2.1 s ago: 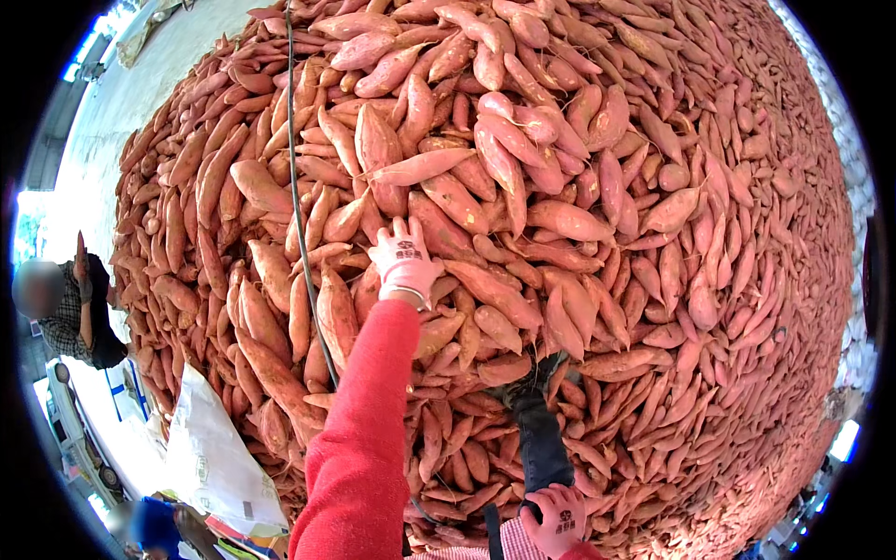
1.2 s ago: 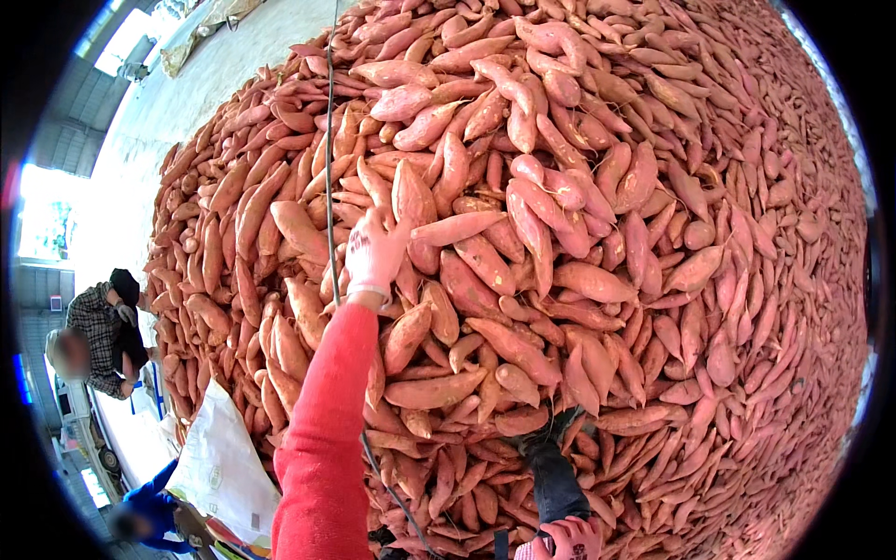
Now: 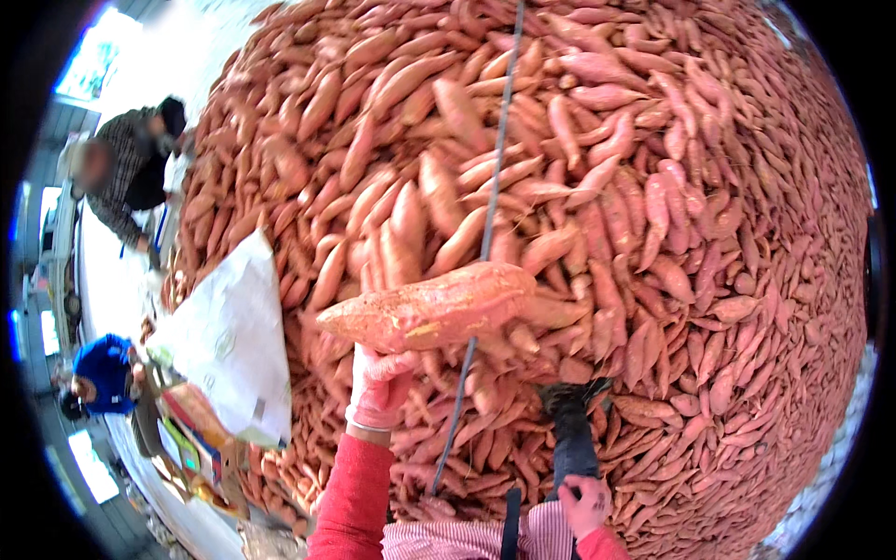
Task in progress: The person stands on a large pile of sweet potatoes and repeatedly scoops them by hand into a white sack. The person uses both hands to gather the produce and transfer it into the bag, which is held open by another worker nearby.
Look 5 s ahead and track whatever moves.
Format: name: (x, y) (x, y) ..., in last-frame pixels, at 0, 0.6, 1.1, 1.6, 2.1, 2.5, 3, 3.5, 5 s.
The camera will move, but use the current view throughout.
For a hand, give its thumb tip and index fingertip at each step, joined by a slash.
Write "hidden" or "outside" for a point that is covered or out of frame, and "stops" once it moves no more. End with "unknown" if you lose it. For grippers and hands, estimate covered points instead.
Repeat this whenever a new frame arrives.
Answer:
large thick orange sweet potato: (427, 308) (381, 480) (282, 466) (254, 407) hidden hidden hidden hidden hidden
plump rough-skinned sweet potato: (608, 237) (608, 237) (608, 237) (608, 237) (608, 237) (608, 237) (608, 237) (579, 244) (457, 321)
left hand: (411, 358)/(390, 301) (308, 506)/(327, 471) (265, 501)/(288, 474) (251, 418)/(245, 402) (271, 356)/(274, 346) (252, 385)/(249, 374) (535, 328)/(535, 306) (578, 222)/(559, 199) (408, 336)/(439, 339)
right hand: (563, 490)/(570, 483) (433, 430)/(422, 431) (316, 427)/(327, 415) (434, 440)/(441, 435) (472, 455)/(476, 448) (532, 481)/(549, 466) (553, 497)/(567, 482) (615, 476)/(625, 462) (568, 488)/(573, 483)

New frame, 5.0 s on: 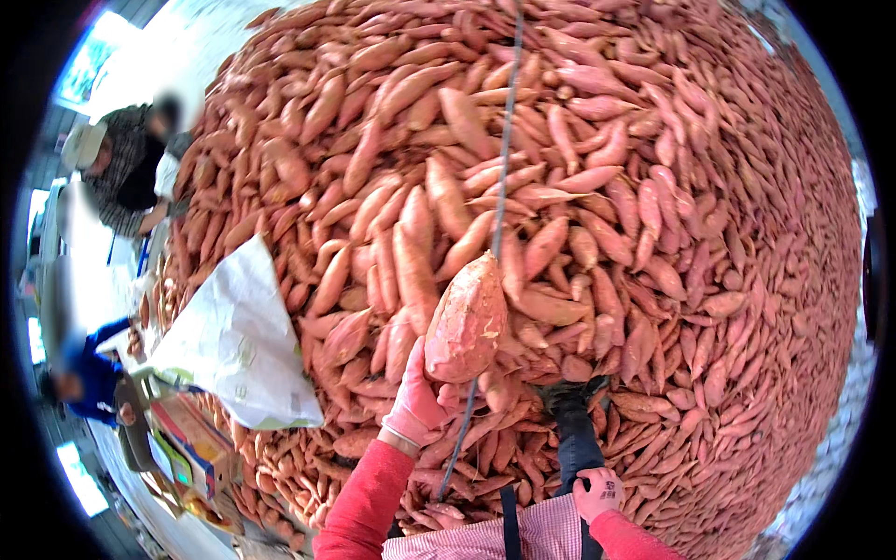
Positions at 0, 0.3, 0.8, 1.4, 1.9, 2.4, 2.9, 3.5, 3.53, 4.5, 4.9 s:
plump rough-skinned sweet potato: (468, 319) (373, 391) (272, 447) (277, 414) (263, 407) (255, 343) (240, 346) (237, 352) (237, 352) hidden hidden
left hand: (419, 336)/(450, 339) (332, 413)/(365, 401) (272, 480)/(294, 471) (276, 450)/(295, 437) (257, 430)/(278, 424) (238, 370)/(262, 369) (248, 377)/(243, 381) (301, 366)/(294, 360) (295, 372)/(290, 366) (247, 404)/(264, 395) (224, 364)/(225, 360)
right hand: (577, 481)/(581, 476) (580, 473)/(584, 471) (576, 459)/(584, 453) (579, 455)/(589, 450) (582, 454)/(591, 448) (579, 460)/(588, 454) (576, 466)/(585, 461) (575, 467)/(584, 459) (575, 467)/(584, 460) (574, 468)/(583, 462) (571, 473)/(574, 473)

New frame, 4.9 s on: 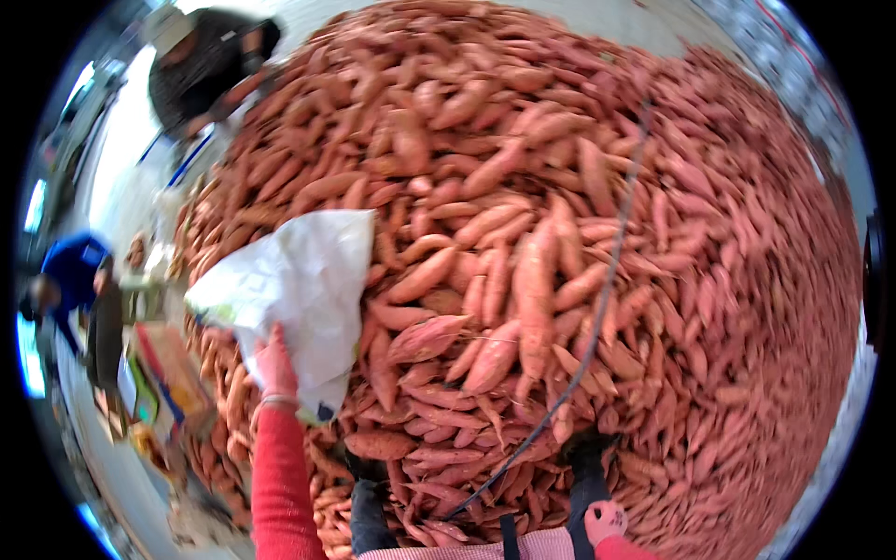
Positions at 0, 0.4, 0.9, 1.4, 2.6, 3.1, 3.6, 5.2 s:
long tapered sweet potato: hidden (674, 372) (674, 372) (674, 372) (676, 372) (716, 406) (669, 406) (300, 467)
left hand: (273, 324)/(271, 320) (344, 307)/(338, 281) (649, 402)/(649, 381) (617, 383)/(633, 350) (610, 392)/(629, 360) (624, 391)/(639, 356) (646, 437)/(637, 418) (329, 492)/(350, 476)
right hand: (590, 511)/(591, 512) (581, 515)/(582, 514) (581, 520)/(578, 518) (594, 519)/(595, 516) (677, 391)/(674, 392) (700, 455)/(701, 455) (639, 495)/(638, 488) (496, 455)/(503, 433)

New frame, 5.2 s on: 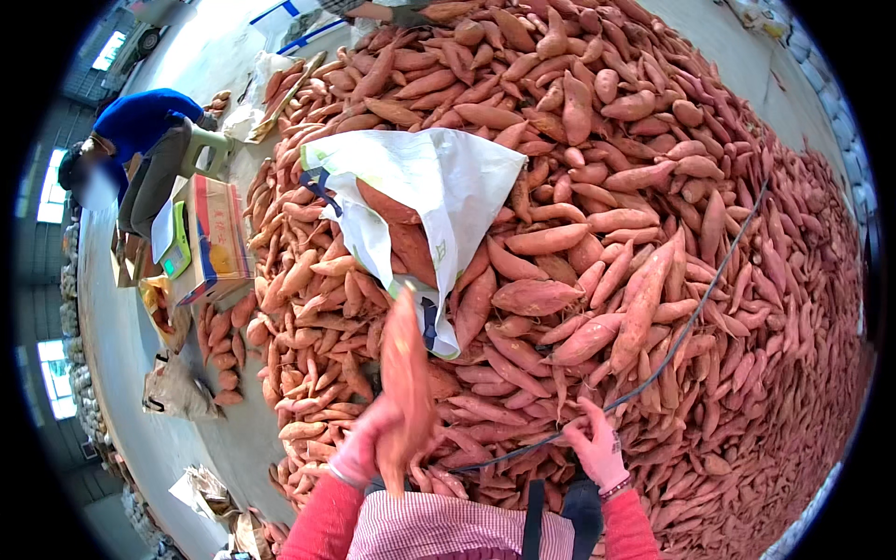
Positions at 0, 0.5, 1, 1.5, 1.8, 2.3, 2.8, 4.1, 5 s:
pointed light orange sweet potato: (719, 462) (719, 462) (719, 462) (719, 462) (719, 462) (720, 458) (700, 467) (676, 465) (676, 465)
large long pink sweet potato: hidden hidden hidden hidden (709, 484) (709, 484) (709, 484) (705, 487) (640, 479)
left hand: (402, 417)/(423, 404) (393, 217)/(392, 204) (445, 303)/(431, 276) (672, 413)/(687, 389) (660, 401)/(680, 376) (654, 395)/(659, 377) (653, 394)/(657, 377) (653, 397)/(658, 380) (610, 465)/(591, 476)
right hand: (570, 425)/(576, 407) (562, 459)/(565, 445) (572, 483)/(573, 475) (611, 498)/(614, 491) (637, 503)/(640, 500) (713, 464)/(725, 459) (695, 472)/(696, 476) (692, 503)/(688, 496) (654, 499)/(669, 463)

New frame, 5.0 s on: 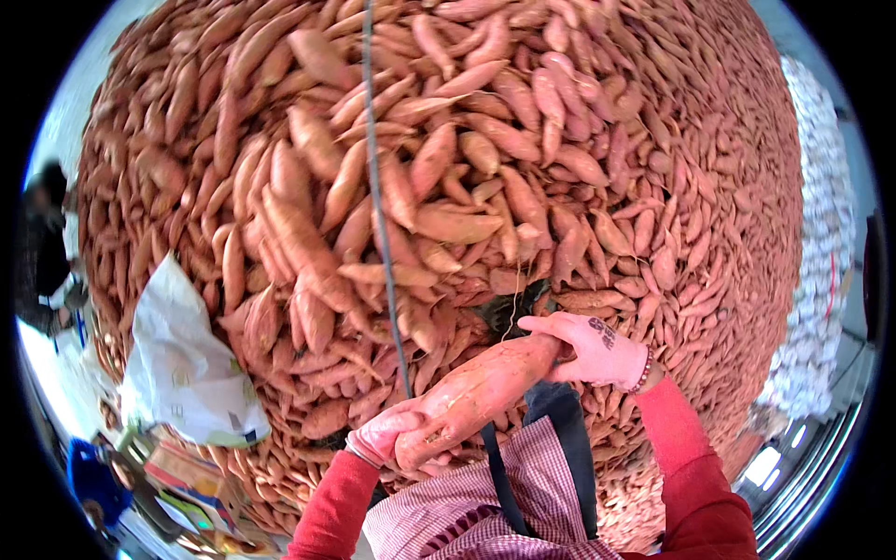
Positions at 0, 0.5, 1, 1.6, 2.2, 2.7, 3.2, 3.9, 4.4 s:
large long pink sweet potato: (476, 396) (407, 439) (385, 437) (281, 356) (252, 296) (236, 307) (247, 316) stops
small pink sweet potato: (567, 255) (567, 255) (567, 255) (567, 255) (567, 255) (567, 255) (567, 259) (609, 351) (604, 351)
left hand: (418, 416)/(455, 406) (363, 491)/(396, 439) (341, 472)/(378, 450) (292, 400)/(274, 376) (258, 316)/(234, 302) (218, 307)/(209, 300) (394, 245)/(382, 206) (467, 207)/(457, 180) (462, 208)/(453, 182)
right hand: (550, 374)/(525, 322) (449, 373)/(414, 354) (411, 372)/(418, 347) (462, 415)/(465, 385) (521, 410)/(525, 387) (561, 329)/(572, 309) (551, 241)/(572, 214) (596, 371)/(613, 354) (610, 276)/(630, 254)

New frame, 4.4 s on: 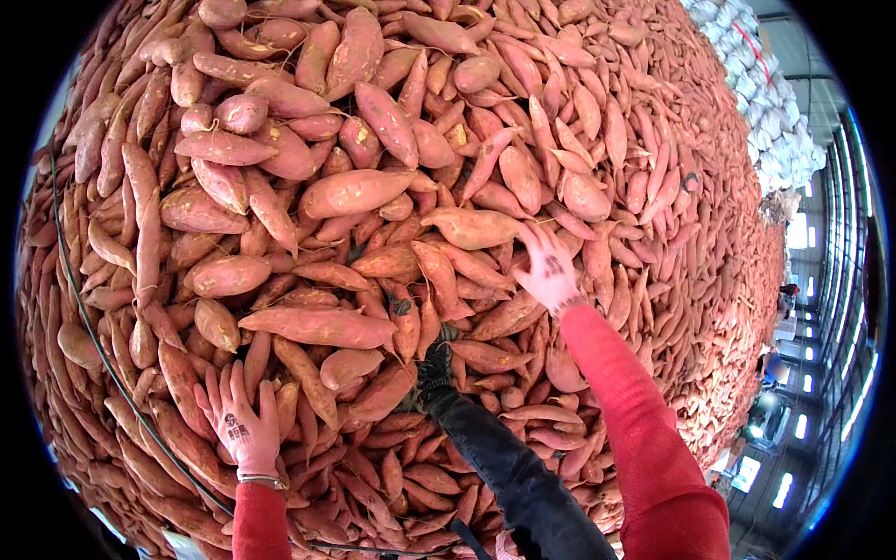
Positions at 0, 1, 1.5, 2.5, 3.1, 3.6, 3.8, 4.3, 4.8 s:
plump oval pink sweet potato: (584, 195) (583, 191) (580, 250) outside outside outside outside outside outside
white woven sack: (189, 547) (189, 547) (189, 547) (189, 547) (189, 547) (189, 547) outside outside outside
left hand: (262, 386)/(234, 365) (262, 391)/(234, 368) (259, 383)/(233, 363) outside/(362, 551) outside outside outside outside outside
right hand: (518, 269)/(524, 223) (568, 204)/(587, 175) (633, 247)/(609, 249) outside (501, 542)/(494, 527) (501, 523)/(496, 511) stops

